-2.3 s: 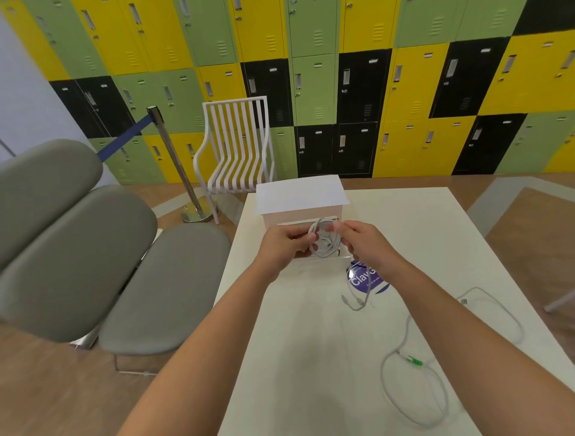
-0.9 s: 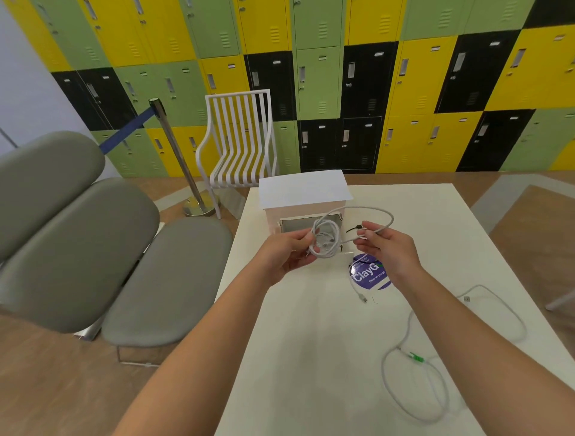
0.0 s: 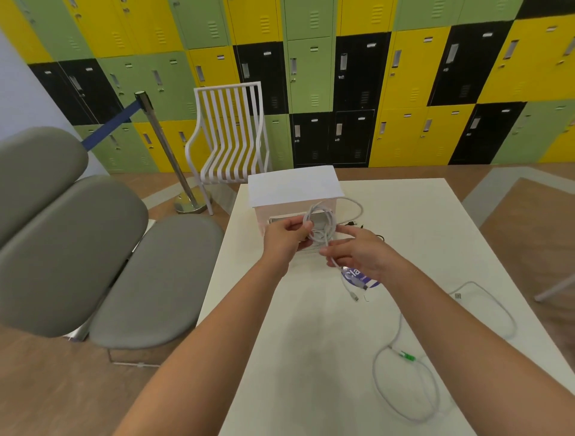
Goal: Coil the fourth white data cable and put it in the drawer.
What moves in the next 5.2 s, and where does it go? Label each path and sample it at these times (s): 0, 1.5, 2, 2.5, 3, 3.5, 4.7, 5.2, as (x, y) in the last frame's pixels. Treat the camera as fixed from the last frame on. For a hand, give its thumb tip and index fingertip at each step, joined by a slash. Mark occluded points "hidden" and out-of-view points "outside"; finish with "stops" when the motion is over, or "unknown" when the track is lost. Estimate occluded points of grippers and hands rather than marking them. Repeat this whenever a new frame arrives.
white data cable: (321, 224) (308, 212) (316, 219) (313, 227) (295, 216) (300, 222) (311, 230) (315, 243)
left hand: (310, 225)/(310, 221) (294, 208)/(296, 200) (306, 219)/(308, 211) (303, 227)/(306, 232) (286, 221)/(289, 221) (295, 230)/(292, 231) (308, 235)/(305, 235) (313, 241)/(313, 249)
right hand: (321, 255)/(325, 232) (323, 257)/(325, 261) (330, 217)/(327, 219) (328, 217)/(325, 217) (329, 279)/(328, 274) (332, 251)/(325, 262) (319, 244)/(319, 232) (318, 252)/(322, 232)

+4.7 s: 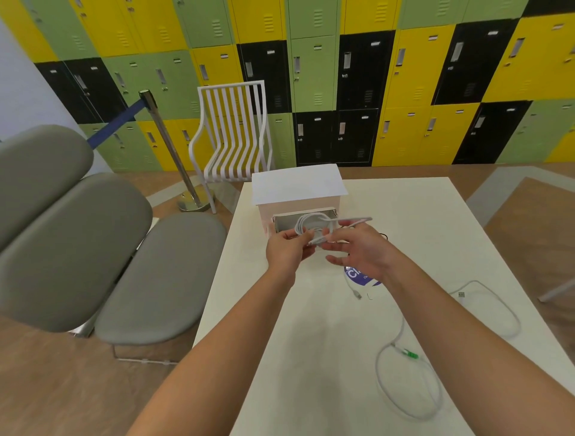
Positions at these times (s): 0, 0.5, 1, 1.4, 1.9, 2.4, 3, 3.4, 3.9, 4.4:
white data cable: (315, 227) (319, 240) (307, 226) (304, 225) (313, 231) (316, 230) (312, 231) (315, 234) (319, 243) (321, 232)
left hand: (312, 233)/(309, 233) (317, 239)/(317, 246) (286, 216)/(297, 228) (284, 212)/(295, 222) (293, 221)/(304, 233) (296, 216)/(307, 229) (292, 219)/(302, 225) (314, 242)/(310, 235) (311, 231)/(322, 242) (306, 224)/(323, 231)
right hand: (323, 241)/(323, 230) (322, 249)/(326, 229) (317, 266)/(321, 243) (326, 279)/(318, 260) (342, 222)/(333, 223) (330, 231)/(322, 240) (315, 259)/(320, 247) (329, 240)/(328, 246) (331, 235)/(325, 236) (339, 235)/(327, 232)

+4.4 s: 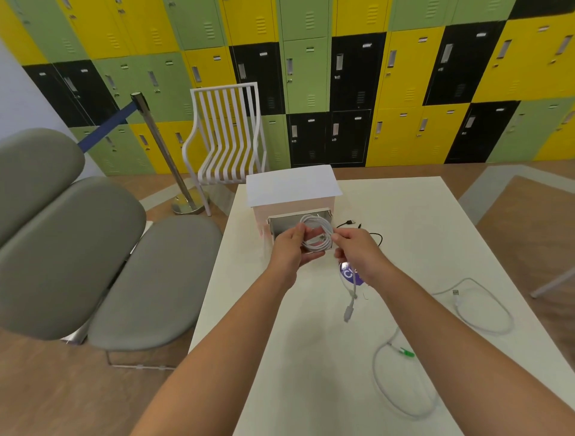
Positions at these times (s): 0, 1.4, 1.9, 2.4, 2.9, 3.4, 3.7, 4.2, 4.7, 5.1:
white data cable: (316, 233) (307, 252) (310, 244) (318, 250) (321, 240) (316, 237) (317, 242) (316, 239) (317, 247) (321, 242)
left hand: (301, 225)/(318, 232) (307, 231)/(308, 240) (304, 233)/(308, 234) (312, 240)/(311, 237) (312, 232)/(309, 230) (301, 229)/(300, 228) (313, 229)/(314, 238) (309, 229)/(313, 239) (308, 241)/(316, 248) (311, 241)/(315, 241)
right hand: (335, 236)/(322, 233) (319, 244)/(317, 241) (339, 257)/(335, 256) (336, 239)/(324, 244) (316, 266)/(316, 249) (321, 273)/(323, 256) (328, 253)/(331, 248) (316, 260)/(322, 256) (337, 250)/(341, 252) (336, 256)/(337, 248)

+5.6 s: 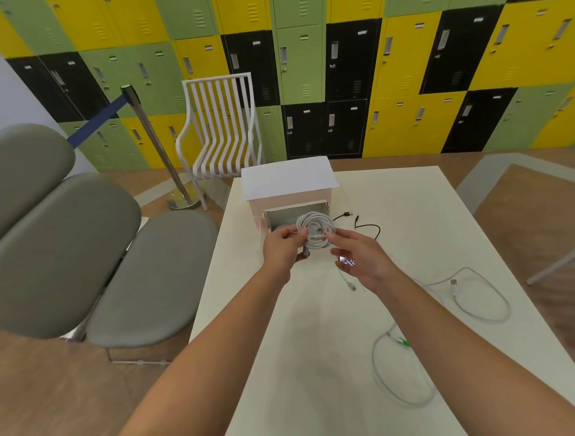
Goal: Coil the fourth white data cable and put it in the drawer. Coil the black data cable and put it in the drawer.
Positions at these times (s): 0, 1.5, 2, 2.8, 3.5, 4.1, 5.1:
white data cable: (315, 230) (329, 247) (308, 242) (309, 223) (308, 227) (316, 226) (316, 226)
left hand: (306, 231)/(306, 230) (319, 241)/(319, 243) (296, 241)/(303, 249) (300, 224)/(297, 223) (302, 231)/(296, 228) (345, 220)/(341, 226) (372, 172)/(382, 189)
right hand: (327, 235)/(326, 233) (328, 253)/(341, 240) (311, 245)/(322, 245) (313, 223)/(323, 222) (320, 223)/(323, 225) (370, 226)/(370, 224) (387, 222)/(380, 226)

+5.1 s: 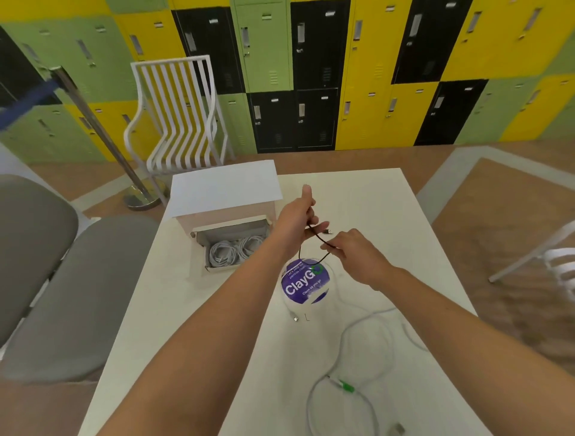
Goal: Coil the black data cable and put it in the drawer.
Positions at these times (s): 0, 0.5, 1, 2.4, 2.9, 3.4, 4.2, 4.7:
black data cable: (314, 242) (302, 232) (263, 218) (274, 244) (255, 246) (253, 237) (262, 248) (271, 245)
left hand: (308, 189)/(319, 210) (290, 212)/(288, 240) (248, 205)/(270, 219) (260, 239)/(268, 258) (243, 226)/(252, 234) (235, 219)/(239, 243) (253, 226)/(254, 251) (254, 244)/(252, 243)
right hand: (329, 245)/(324, 248) (300, 229)/(313, 238) (276, 225)/(263, 239) (286, 245)/(278, 250) (252, 264)/(257, 274) (257, 250)/(255, 248) (245, 268)/(250, 267) (264, 259)/(270, 268)

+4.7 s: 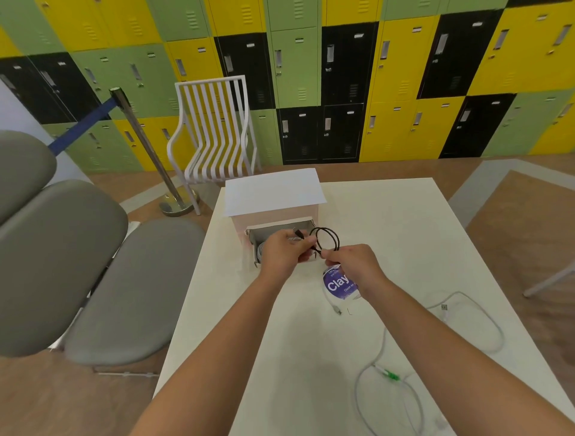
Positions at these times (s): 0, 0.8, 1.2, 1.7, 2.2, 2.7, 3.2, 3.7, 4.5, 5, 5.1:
black data cable: (324, 240) (316, 244) (318, 244) (313, 248) (323, 243) (312, 244) (315, 236) (316, 231) (311, 237) (318, 242) (318, 243)
left hand: (310, 239)/(307, 239) (317, 247)/(305, 235) (322, 251)/(316, 246) (314, 253)/(307, 246) (313, 237)/(315, 239) (307, 237)/(302, 233) (304, 228)/(311, 226) (302, 226)/(305, 225) (301, 237)/(307, 235) (308, 236)/(310, 231) (310, 238)/(312, 233)
right hand: (320, 252)/(325, 260) (313, 257)/(318, 264) (315, 256)/(322, 262) (313, 260)/(319, 267) (318, 256)/(325, 262) (313, 256)/(320, 262) (317, 247)/(322, 255) (318, 242)/(318, 252) (336, 239)/(337, 240) (332, 252)/(325, 244) (330, 251)/(321, 239)

